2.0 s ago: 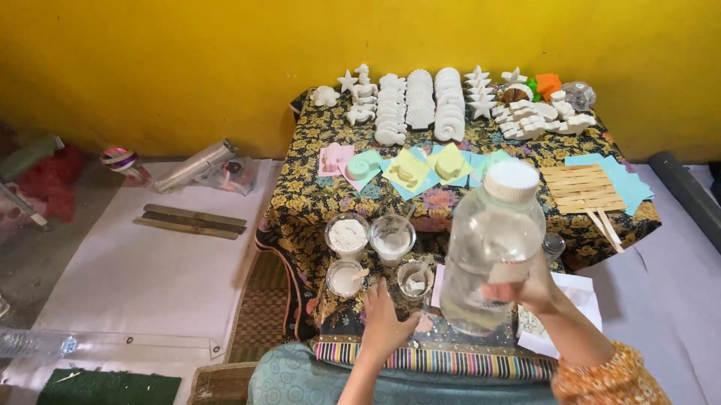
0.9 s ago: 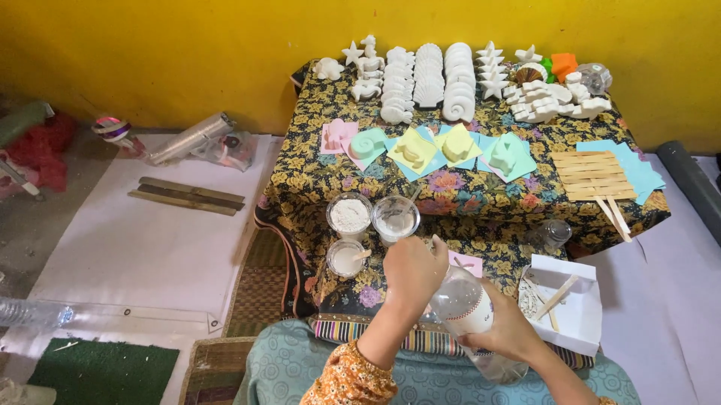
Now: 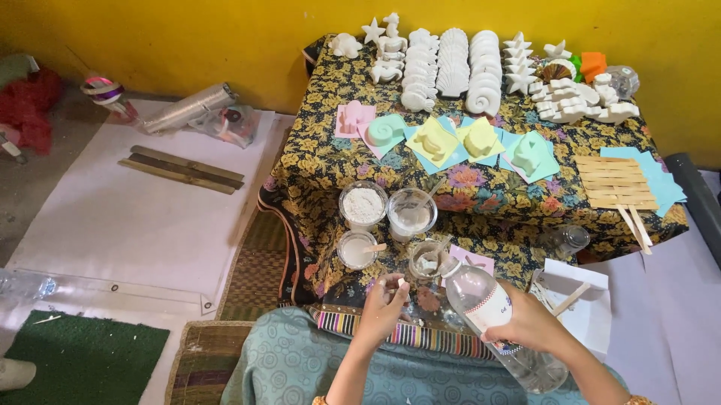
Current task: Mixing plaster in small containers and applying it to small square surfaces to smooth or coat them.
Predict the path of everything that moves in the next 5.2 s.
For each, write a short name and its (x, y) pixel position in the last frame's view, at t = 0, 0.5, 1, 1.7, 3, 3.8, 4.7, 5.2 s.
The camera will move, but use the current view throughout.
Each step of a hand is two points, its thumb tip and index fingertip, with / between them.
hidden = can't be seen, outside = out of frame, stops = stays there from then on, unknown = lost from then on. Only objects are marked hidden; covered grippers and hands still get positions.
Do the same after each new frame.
clear plastic water bottle: (499, 324) (494, 314) (454, 274) (333, 102) stops
white bottle cap: (401, 287) (408, 286) (438, 217) (327, 46) (320, 42) stops
small plaster-coated spoon: (438, 249) (438, 249) hidden hidden (435, 267) hidden (422, 257) (430, 259)
small wooden stirring stick: (375, 249) (375, 249) (375, 249) (375, 249) (375, 249) (365, 252) (442, 263) (466, 268)
left hand: (406, 287)/(403, 277) (412, 291)/(412, 277) (420, 218)/(449, 206) (349, 57)/(314, 42) (442, 288)/(430, 260) (425, 270)/(424, 252) (423, 255)/(422, 249) (425, 262)/(432, 253)
right hand: (490, 340)/(491, 290) (487, 335)/(486, 281) (447, 309)/(446, 243) (309, 124)/(343, 72) (444, 275)/(441, 271) (354, 258)/(357, 251) (450, 272)/(441, 265) (447, 284)/(438, 280)

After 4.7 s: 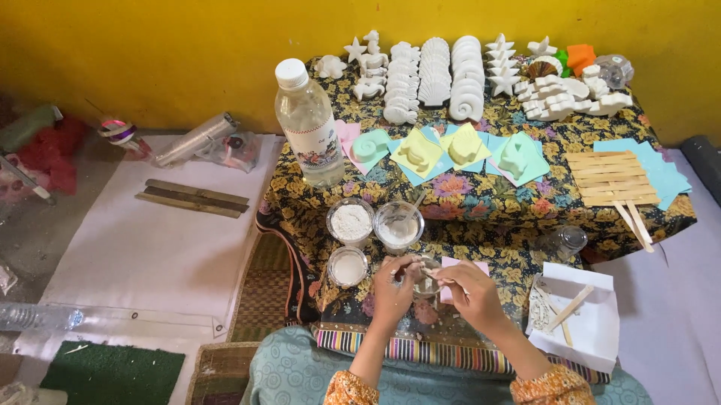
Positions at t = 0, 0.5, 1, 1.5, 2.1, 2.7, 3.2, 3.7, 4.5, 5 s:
small plaster-coated spoon: (417, 268) (423, 270) (428, 272) (429, 276) (429, 281) (442, 288) (442, 288) (438, 294) (436, 281) (434, 276)
small wooden stirring stick: (434, 273) (460, 277) (460, 269) (362, 263) hidden hidden hidden hidden hidden hidden
left hand: (419, 266)/(418, 260) (420, 273)/(426, 264) (426, 278)/(429, 266) (436, 309)/(416, 278) (438, 291)/(426, 262) (441, 292)/(427, 263) (446, 292)/(431, 266) (446, 293)/(430, 264) (444, 298)/(433, 263) (446, 290)/(430, 259)
right hand: (446, 282)/(436, 276) (446, 294)/(435, 291) (470, 269)/(464, 265) (355, 267)/(351, 258) (423, 328)/(414, 304) (456, 309)/(457, 301) (455, 302)/(452, 289) (450, 301)/(447, 292) (451, 292)/(437, 289) (452, 271)/(436, 283)

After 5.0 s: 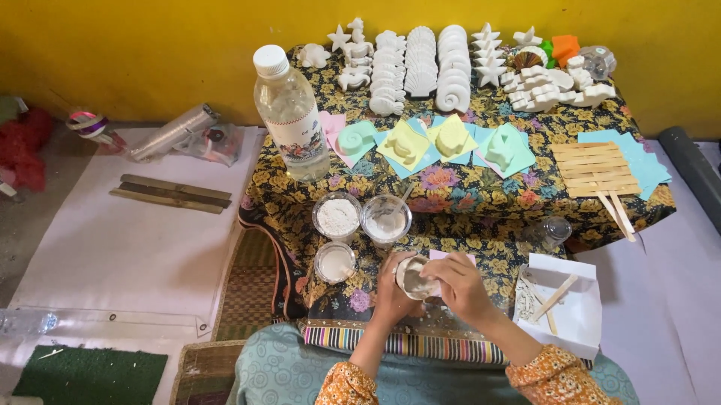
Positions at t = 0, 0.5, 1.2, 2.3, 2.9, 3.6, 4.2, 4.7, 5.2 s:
small plaster-coated spoon: (420, 270) (421, 269) (417, 280) (429, 282) (431, 272) (430, 272) (442, 268) (432, 280) (433, 288)
right hand: (438, 265)/(423, 278) (435, 277)/(423, 274) (435, 300)/(415, 292) (444, 284)/(435, 284) (436, 276)/(437, 268) (439, 279)/(433, 278) (453, 275)/(450, 265) (452, 293)/(441, 293) (450, 295)/(438, 291)

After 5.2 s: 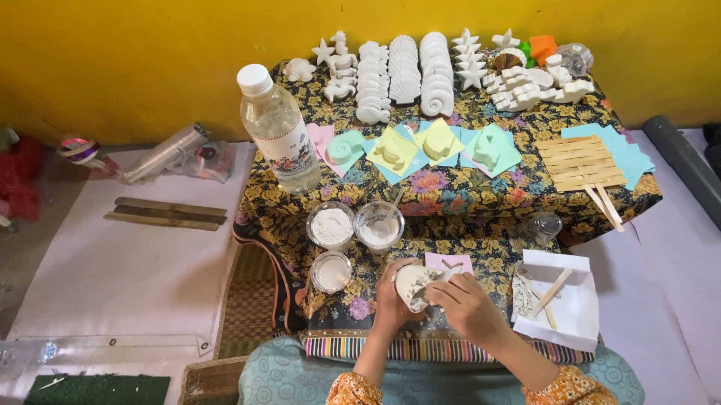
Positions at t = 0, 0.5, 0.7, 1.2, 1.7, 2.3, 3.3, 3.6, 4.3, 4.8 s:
small plaster-coated spoon: (425, 292) (417, 291) (423, 277) (412, 290) (411, 293) (428, 282) (417, 290) (418, 283) (420, 290) (424, 283)
right hand: (442, 298)/(430, 295) (434, 304)/(416, 302) (445, 288)/(430, 284) (425, 300)/(416, 304) (424, 303)/(413, 304) (437, 285)/(426, 282) (432, 297)/(421, 295) (427, 286)/(417, 286) (430, 294)/(426, 311) (429, 287)/(422, 292)

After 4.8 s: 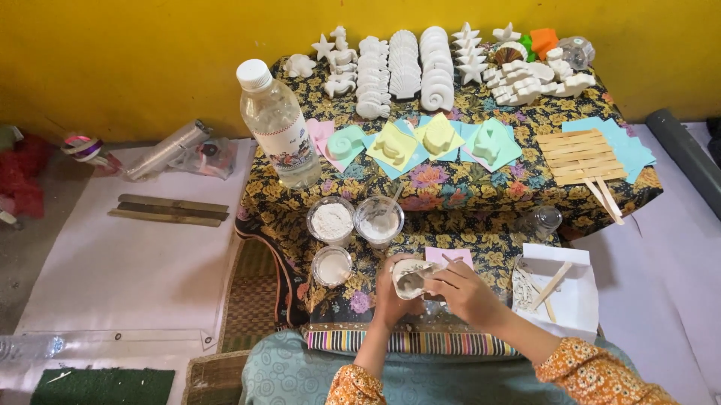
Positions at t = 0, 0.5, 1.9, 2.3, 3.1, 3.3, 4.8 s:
plaster-coated mixing cup: (412, 278) (414, 275) (414, 267) (405, 255) (399, 253) stops
small plaster-coated spoon: (425, 277) (430, 280) (447, 274) (452, 264) (458, 263) (464, 262) (449, 260)
left hand: (428, 282)/(411, 253) (422, 285)/(402, 253) (419, 282)/(400, 249) (420, 266)/(397, 247) (419, 264)/(390, 250) (411, 275)/(387, 256) (429, 290)/(430, 290)
right hand: (430, 281)/(423, 286) (436, 285)/(429, 279) (476, 269)/(466, 269) (473, 267)/(459, 266) (478, 258)/(468, 261) (479, 255)/(472, 256) (463, 257)/(458, 250)

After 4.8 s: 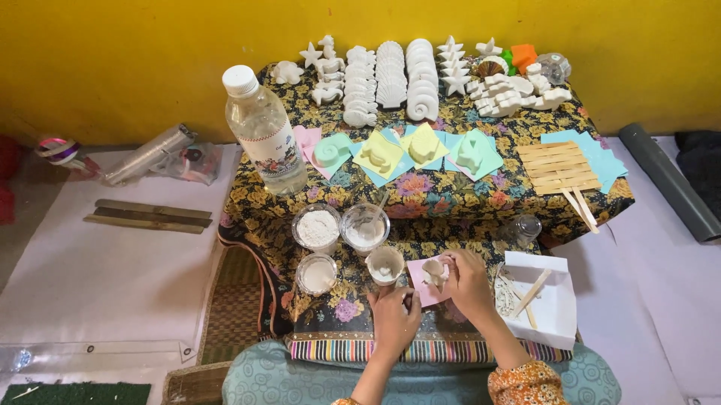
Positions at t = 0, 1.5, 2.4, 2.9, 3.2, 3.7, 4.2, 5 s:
plaster-coated mixing cup: (385, 266) (385, 266) (385, 266) (385, 266) (385, 266) (385, 266) (389, 286) (404, 298)
small plaster-coated spoon: (435, 268) (455, 265) (440, 266) (446, 278) (448, 278) (464, 274) (403, 278) (409, 304)
left hand: (416, 298)/(416, 298) (419, 295)/(418, 303) (418, 293)/(415, 291) (421, 296)/(417, 302) (420, 294)/(417, 303) (408, 295)/(399, 305) (405, 293)/(383, 275) (423, 304)/(386, 282)
right hand: (448, 265)/(443, 258) (463, 253)/(462, 251) (445, 248)/(444, 250) (449, 269)/(448, 268) (453, 264)/(452, 260) (476, 254)/(473, 257) (420, 282)/(414, 280) (427, 329)/(415, 324)

